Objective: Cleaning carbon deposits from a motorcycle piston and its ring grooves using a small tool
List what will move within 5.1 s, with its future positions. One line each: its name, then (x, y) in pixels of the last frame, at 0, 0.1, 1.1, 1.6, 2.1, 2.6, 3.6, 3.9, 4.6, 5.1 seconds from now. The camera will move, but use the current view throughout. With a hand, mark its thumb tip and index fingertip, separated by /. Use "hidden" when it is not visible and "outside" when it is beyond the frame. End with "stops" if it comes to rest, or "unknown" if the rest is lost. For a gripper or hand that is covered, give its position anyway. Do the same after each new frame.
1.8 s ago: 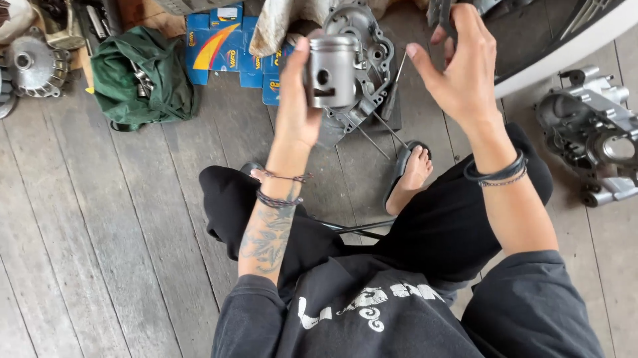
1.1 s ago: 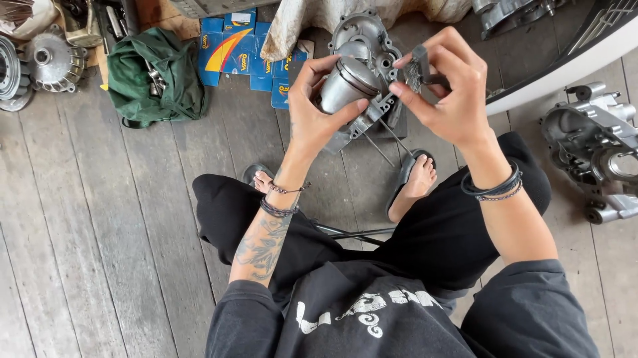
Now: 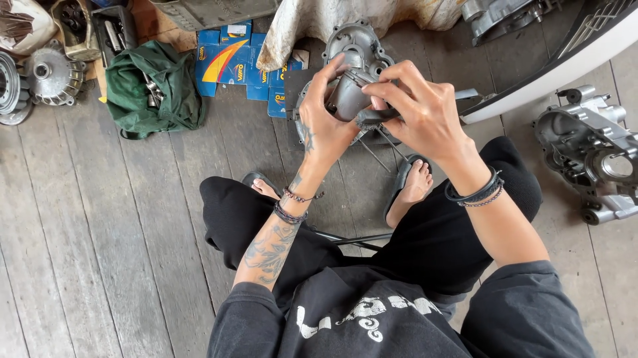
silver motorcycle piston: (352, 95) (353, 94) (313, 89) (313, 91) (318, 90) (316, 93) (283, 90) (288, 90) (296, 90) (297, 88)
flat-blade screwdriver with dark handle: (376, 100) (376, 100) (376, 100) (376, 100) (380, 61) (395, 72) outside outside outside outside
grey strip of sandpaper: (377, 115) (381, 113) (436, 113) hidden hidden hidden hidden hidden hidden hidden
left hand: (371, 101)/(342, 57) (373, 99)/(345, 56) (295, 72)/(307, 70) (290, 73)/(313, 70) (298, 69)/(321, 73) (296, 71)/(319, 77) (254, 74)/(276, 66) (260, 69)/(285, 69) (271, 75)/(287, 72) (271, 72)/(294, 67)
right hand: (377, 92)/(369, 88) (372, 90)/(375, 70) (408, 108)/(401, 77) (373, 108)/(368, 102) (396, 96)/(402, 90) (392, 106)/(402, 102) (378, 15)/(369, 35) outside outside outside

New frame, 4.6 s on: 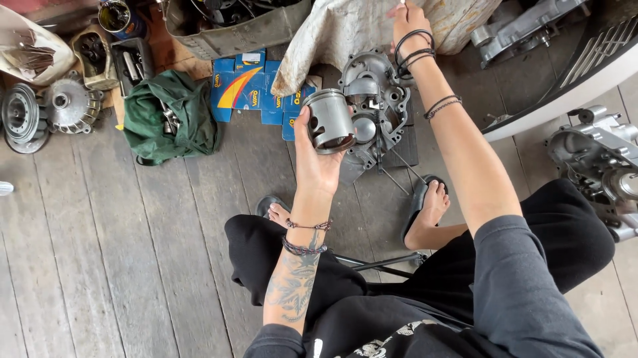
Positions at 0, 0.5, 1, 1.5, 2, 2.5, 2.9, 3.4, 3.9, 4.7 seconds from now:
silver motorcycle piston: (329, 121) (330, 119) (332, 114) (355, 109) (364, 116) (363, 116) (368, 115) (378, 122) (375, 121) (378, 125)
flat-blade screwdriver with dark handle: (403, 8) (407, 20) (411, 34) (438, 125) (445, 123) (432, 137) (425, 139) (419, 140) (409, 133) (413, 121)
left hand: (307, 108)/(319, 103) (308, 106)/(325, 98) (312, 101)/(325, 94) (330, 101)/(328, 72) (322, 94)/(385, 86) (333, 96)/(361, 79) (340, 104)/(355, 78) (366, 107)/(365, 88) (374, 104)/(371, 94) (356, 101)/(381, 96)
right hand: (406, 9)/(387, 17) (416, 16)/outside (401, 27)/(391, 25) (437, 127)/(421, 114) (445, 124)/(423, 119) (430, 138)/(418, 131) (422, 137)/(407, 123) (413, 136)/(416, 98) (408, 129)/(389, 95) (408, 124)/(403, 87)

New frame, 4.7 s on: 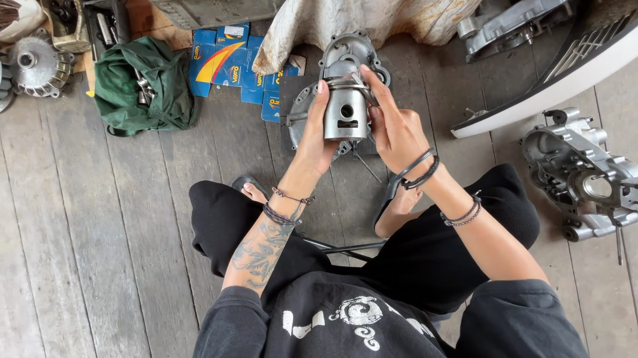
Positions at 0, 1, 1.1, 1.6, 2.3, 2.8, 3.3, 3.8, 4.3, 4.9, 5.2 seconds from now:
silver motorcycle piston: (345, 110) (353, 107) (353, 105) (343, 118) (337, 117) (322, 112) (330, 114) (335, 111) (345, 118) (344, 112) (339, 115)
flat-blade screwdriver with dark handle: (375, 107) (386, 106) (385, 98) (370, 117) (375, 117) (374, 115) (371, 122) (372, 122) (379, 115) stops
left hand: (322, 83)/(352, 80) (334, 85)/(352, 83) (345, 94)/(352, 84) (334, 100)/(335, 95) (323, 88)/(339, 85) (287, 98)/(322, 74) (323, 107)/(320, 75) (361, 126)/(317, 81) (353, 120)/(340, 65) (342, 104)/(338, 90) (334, 93)/(341, 92)
right hand: (375, 111)/(369, 71) (385, 106)/(375, 71) (393, 107)/(385, 62) (372, 117)/(365, 81) (372, 115)/(358, 76) (377, 118)/(364, 82) (373, 124)/(359, 86) (374, 119)/(352, 86) (378, 111)/(359, 78) (389, 116)/(365, 80) (374, 114)/(367, 72)

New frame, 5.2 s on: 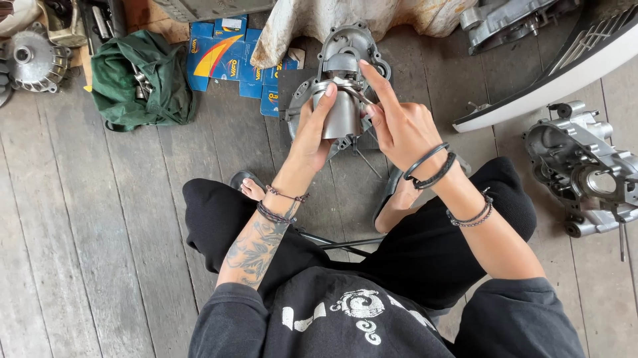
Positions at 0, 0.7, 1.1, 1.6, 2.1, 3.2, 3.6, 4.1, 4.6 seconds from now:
silver motorcycle piston: (338, 108) (323, 103) (321, 106) (322, 99) (348, 105) (346, 111) (349, 115) stops
flat-blade screwdriver with dark handle: (375, 109) (375, 108) (368, 114) (365, 107) (405, 105) (381, 124) (390, 120) (395, 119) (389, 111)
left hand: (333, 86)/(341, 85) (302, 78)/(333, 73) (310, 85)/(329, 69) (321, 70)/(304, 73) (368, 117)/(341, 75) (358, 125)/(342, 92) (366, 130)/(348, 100) (371, 129)/(355, 101) (369, 126)/(351, 98)
right hand: (375, 107)/(367, 64) (379, 113)/(359, 75) (372, 115)/(353, 78) (366, 108)/(356, 68) (357, 114)/(367, 89) (359, 111)/(347, 108) (361, 122)/(358, 118) (368, 117)/(374, 121) (368, 114)/(369, 104)

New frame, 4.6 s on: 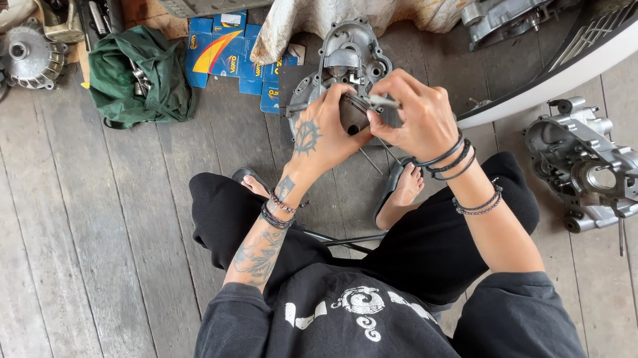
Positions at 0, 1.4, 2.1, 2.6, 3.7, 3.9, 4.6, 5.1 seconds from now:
silver motorcycle piston: (355, 113) (343, 114) (337, 112) (333, 113) (330, 114) (329, 115) (329, 110) (327, 106)
flat-blade screwdriver with dark handle: (393, 107) (428, 95) (392, 122) (395, 127) (382, 116) (386, 114) (377, 111) (372, 113)
left hand: (372, 123)/(353, 96) (349, 100)/(353, 77) (318, 110)/(347, 65) (318, 102)/(344, 70) (320, 89)/(354, 72) (321, 93)/(351, 73) (345, 90)/(342, 63) (345, 88)/(333, 60)
right hand: (371, 112)/(372, 101) (430, 101)/(410, 60) (387, 115)/(378, 79) (378, 116)/(371, 84) (380, 112)/(359, 89) (383, 112)/(361, 91) (378, 110)/(352, 79) (373, 110)/(350, 76)

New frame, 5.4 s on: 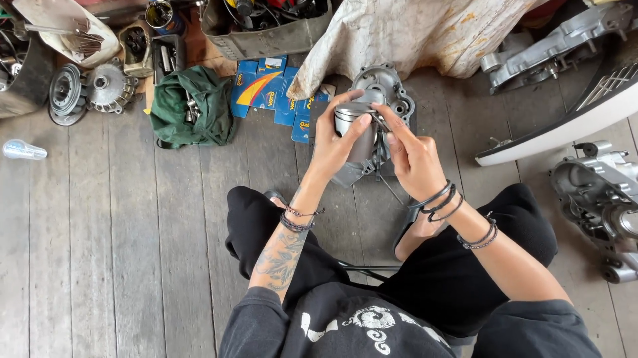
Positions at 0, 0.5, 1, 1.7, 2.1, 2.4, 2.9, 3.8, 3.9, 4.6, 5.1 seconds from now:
silver motorcycle piston: (356, 131) (359, 135) (358, 136) (365, 150) (358, 135) (354, 134) (360, 135) (360, 127) stops
flat-blade screwdriver with dark handle: (392, 138) (402, 141) (401, 141) (418, 138) (412, 137) (411, 139) (408, 139) (394, 131) (393, 128) (394, 129) (422, 143)
left hand: (369, 118)/(362, 92) (372, 118)/(379, 101) (351, 114)/(377, 101) (353, 121)/(392, 112) (340, 103)/(379, 104) (314, 100)/(377, 94) (337, 106)/(374, 95) (366, 114)/(356, 94) (366, 113)/(353, 92) (367, 111)/(341, 92) (379, 122)/(352, 96)
right hand: (391, 135)/(373, 104) (395, 137)/(377, 112) (400, 139)/(381, 109) (414, 121)/(396, 100) (401, 132)/(388, 98) (401, 135)/(388, 102) (402, 137)/(384, 103) (397, 132)/(379, 100) (395, 130)/(377, 98) (391, 127)/(373, 103) (401, 131)/(403, 145)

